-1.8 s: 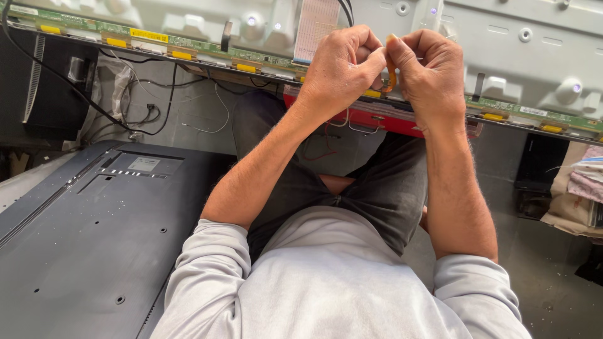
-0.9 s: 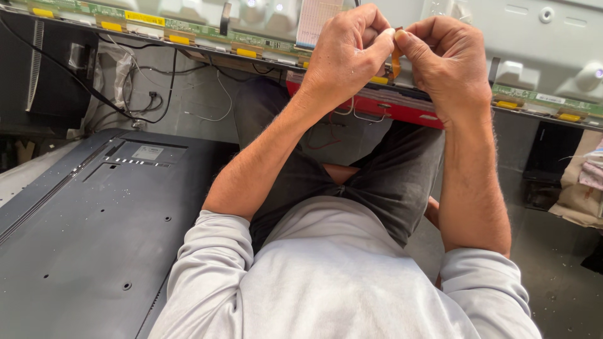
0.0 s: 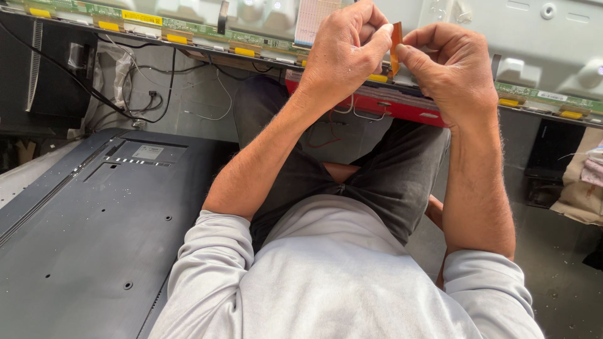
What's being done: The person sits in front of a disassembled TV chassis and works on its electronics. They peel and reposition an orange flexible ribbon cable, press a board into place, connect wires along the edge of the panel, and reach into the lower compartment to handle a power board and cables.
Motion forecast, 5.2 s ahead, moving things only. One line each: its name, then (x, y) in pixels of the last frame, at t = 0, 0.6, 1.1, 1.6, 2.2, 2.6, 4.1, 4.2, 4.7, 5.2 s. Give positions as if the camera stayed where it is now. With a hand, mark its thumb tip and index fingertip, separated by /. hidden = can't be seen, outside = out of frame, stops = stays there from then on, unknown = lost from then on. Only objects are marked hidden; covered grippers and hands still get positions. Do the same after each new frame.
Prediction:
orange flexible ribbon cable: (396, 52) (378, 118) (345, 136) (338, 136) (354, 142) (353, 142) (383, 179) (382, 181) (417, 164) (429, 160)
left hand: (388, 29)/(385, 37) (370, 98)/(368, 105) (333, 117)/(333, 125) (329, 117)/(327, 124) (352, 124)/(345, 127) (350, 119)/(344, 124) (373, 161)/(368, 163) (372, 166)/(366, 168) (421, 145)/(412, 146) (424, 134)/(417, 137)
right hand: (399, 52)/(399, 48) (387, 106)/(383, 113) (340, 124)/(341, 128) (342, 115)/(338, 128) (363, 118)/(356, 138) (363, 126)/(355, 131) (399, 185)/(400, 187) (395, 191)/(398, 195) (428, 175)/(438, 186) (445, 168)/(445, 169)

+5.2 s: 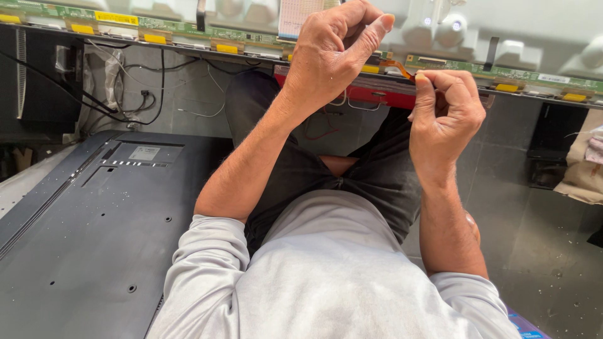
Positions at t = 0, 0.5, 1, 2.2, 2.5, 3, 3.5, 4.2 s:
orange flexible ribbon cable: (401, 69) (399, 71) (393, 77) (376, 78) (375, 80) (375, 81) (371, 84) (384, 79)
left hand: (388, 23)/(383, 35) (373, 27)/(376, 33) (358, 86)/(355, 77) (354, 121)/(367, 86) (350, 126)/(354, 82) (351, 127)/(352, 81) (345, 121)/(347, 81) (347, 112)/(359, 75)
right hand: (419, 75)/(420, 78) (418, 72)/(420, 80) (417, 69)/(418, 73) (403, 65)/(396, 62) (404, 68)/(398, 64) (401, 72)/(397, 75) (400, 77)/(403, 80) (412, 68)/(418, 71)

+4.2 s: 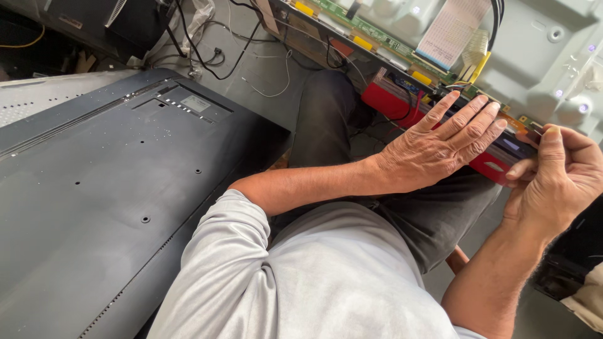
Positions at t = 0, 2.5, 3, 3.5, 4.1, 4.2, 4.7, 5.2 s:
orange flexible ribbon cable: (519, 130) (522, 125) (522, 127) (520, 127) (509, 135) (525, 143) (514, 151) (528, 139)
black power cord: (196, 52) hidden hidden hidden (229, 52) stops
right hand: (556, 130)/(558, 134) (565, 134)/(569, 134) (566, 134)/(568, 138) (557, 139)/(562, 136) (537, 151)/(551, 151) (535, 154)/(548, 153) (555, 146)/(568, 142) (556, 147)/(567, 135)

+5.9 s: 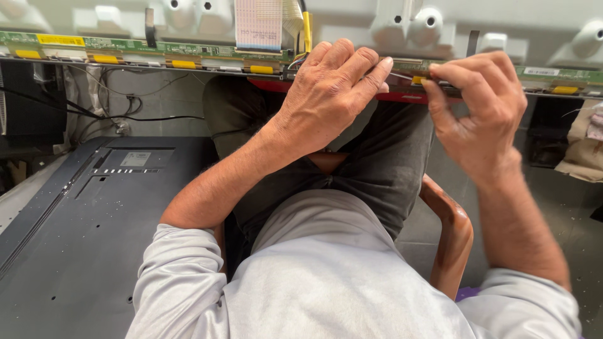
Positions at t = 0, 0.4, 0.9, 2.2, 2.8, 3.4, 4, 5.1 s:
orange flexible ribbon cable: (401, 76) (402, 74) (402, 71) (399, 70) (402, 68) (415, 64) stops
left hand: (376, 89)/(387, 56) (378, 85)/(390, 55) (388, 84)/(393, 55) (385, 77)/(365, 70) (387, 80)/(372, 64) (387, 69)/(379, 70) (383, 62)/(384, 57) (393, 66)/(387, 58)
right hand: (428, 79)/(435, 70) (408, 89)/(420, 79) (412, 81)/(418, 75) (412, 76)/(415, 73) (416, 77)/(417, 71) (416, 75)/(423, 71) (425, 71)/(436, 49) (426, 73)/(435, 55)

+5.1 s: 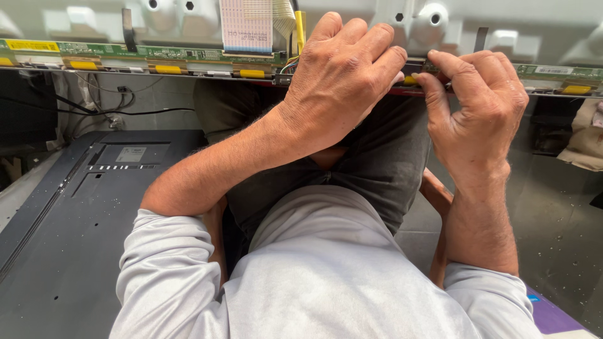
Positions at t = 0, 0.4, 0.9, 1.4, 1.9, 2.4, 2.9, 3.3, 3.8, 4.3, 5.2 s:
orange flexible ribbon cable: (412, 68) (412, 67) (411, 67) (408, 68) (399, 54) stops
black power cord: (80, 110) (80, 110) (80, 110) (80, 110) (80, 110) (80, 110) (80, 110) (80, 110) (80, 110) (80, 110) (59, 115)
left hand: (390, 72)/(384, 64) (393, 71)/(385, 65) (384, 74)/(390, 66) (389, 74)/(383, 77) (382, 75)/(375, 64) (392, 76)/(389, 62) (387, 76)/(377, 75) (376, 81)/(369, 84) (398, 82)/(390, 64) (378, 103)/(386, 86) (246, 99)/(245, 97)
right hand: (424, 78)/(435, 61) (425, 79)/(431, 61) (421, 75)/(422, 66) (435, 88)/(419, 70) (443, 73)/(449, 68) (428, 68)/(429, 51) (423, 78)/(423, 60) (420, 84)/(419, 65) (426, 69)/(430, 61) (431, 51)/(436, 49) (438, 46)/(445, 44)

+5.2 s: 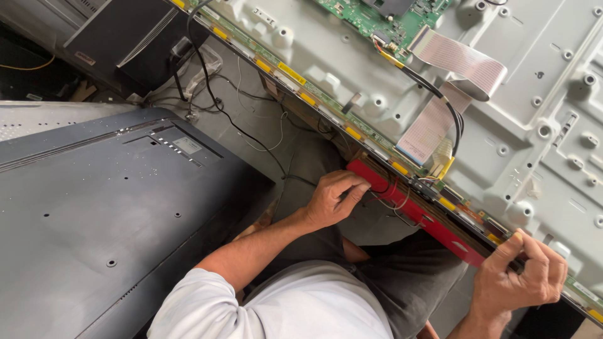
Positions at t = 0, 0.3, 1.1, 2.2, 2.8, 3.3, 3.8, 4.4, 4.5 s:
black power cord: (217, 106) (213, 105) (196, 73) (196, 73) (202, 92) (201, 96) (201, 93) (201, 87) (203, 87)
left hand: (366, 188)/(365, 186) (360, 182)/(362, 180) (367, 37)/(371, 22) (359, 80)/(370, 47) (376, 195)/(379, 188) (363, 185)/(367, 180) (365, 184)/(368, 179) stops
right hand: (513, 242)/(516, 244) (515, 200)/(518, 202) (376, 45)/(386, 32) (383, 45)/(384, 27) (339, 20)/outside (332, 28)/outside (329, 32)/outside stops

